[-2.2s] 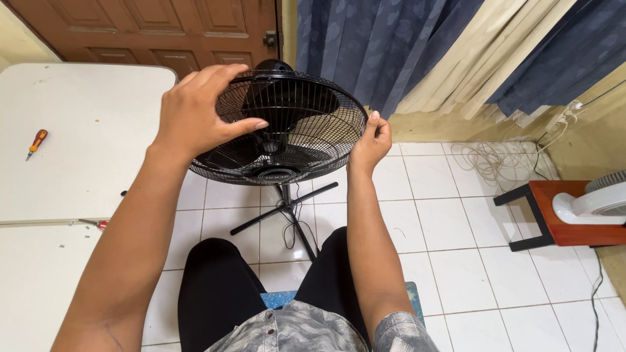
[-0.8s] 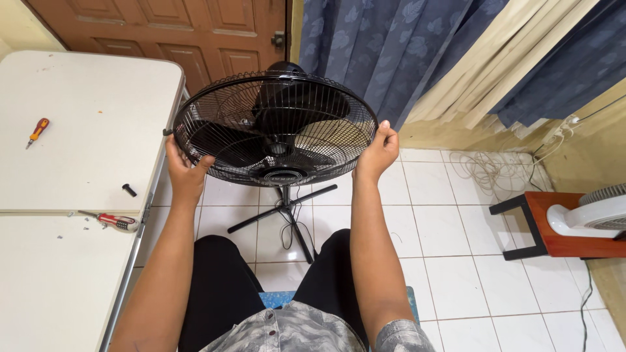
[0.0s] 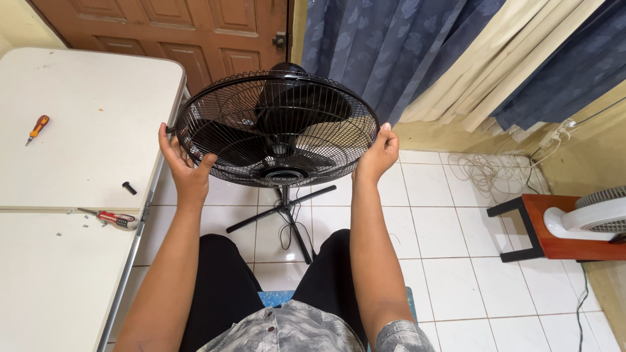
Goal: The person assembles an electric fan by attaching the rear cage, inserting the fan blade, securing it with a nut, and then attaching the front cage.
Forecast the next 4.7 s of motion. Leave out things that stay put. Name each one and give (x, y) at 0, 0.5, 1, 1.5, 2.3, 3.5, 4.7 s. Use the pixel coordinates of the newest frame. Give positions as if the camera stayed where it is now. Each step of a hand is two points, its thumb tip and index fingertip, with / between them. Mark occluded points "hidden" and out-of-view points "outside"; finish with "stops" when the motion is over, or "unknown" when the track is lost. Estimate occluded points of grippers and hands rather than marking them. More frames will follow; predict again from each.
left hand: (215, 155)/(162, 127) (215, 153)/(164, 122) (214, 156)/(182, 124) (182, 144)/(187, 125) (175, 138)/(189, 127) stops
right hand: (389, 126)/(377, 132) (390, 129)/(377, 134) (392, 135)/(378, 140) (391, 140)/(379, 145) (390, 144)/(379, 149) (387, 148)/(375, 153) (386, 149)/(376, 154)

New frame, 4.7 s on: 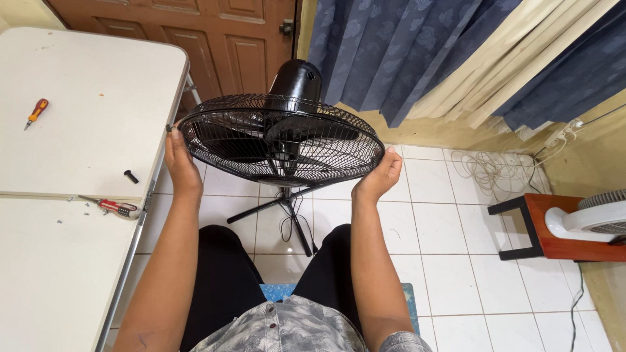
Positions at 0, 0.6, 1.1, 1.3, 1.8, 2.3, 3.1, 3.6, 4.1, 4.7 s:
left hand: (173, 131)/(189, 120) (171, 131)/(185, 119) (168, 130)/(184, 120) (166, 130)/(184, 120) (168, 130)/(187, 121) (167, 130)/(179, 133) (166, 129)/(179, 135) (167, 132)/(187, 117) (169, 129)/(186, 115) (168, 131)/(189, 120)

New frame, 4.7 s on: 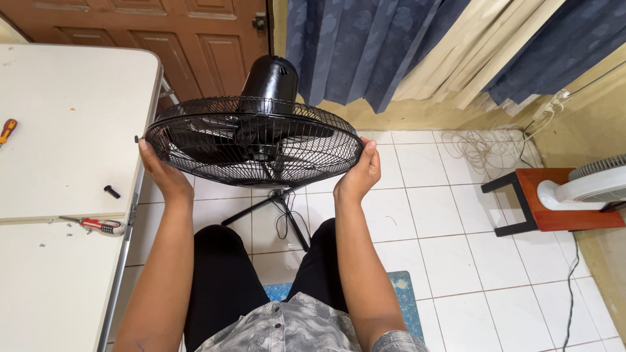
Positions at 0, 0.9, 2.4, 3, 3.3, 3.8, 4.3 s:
left hand: (139, 143)/(161, 129) (138, 148)/(162, 132) (141, 148)/(158, 129) (134, 148)/(152, 128) (136, 148)/(157, 129) (138, 154)/(159, 134) (156, 165)/(167, 140)

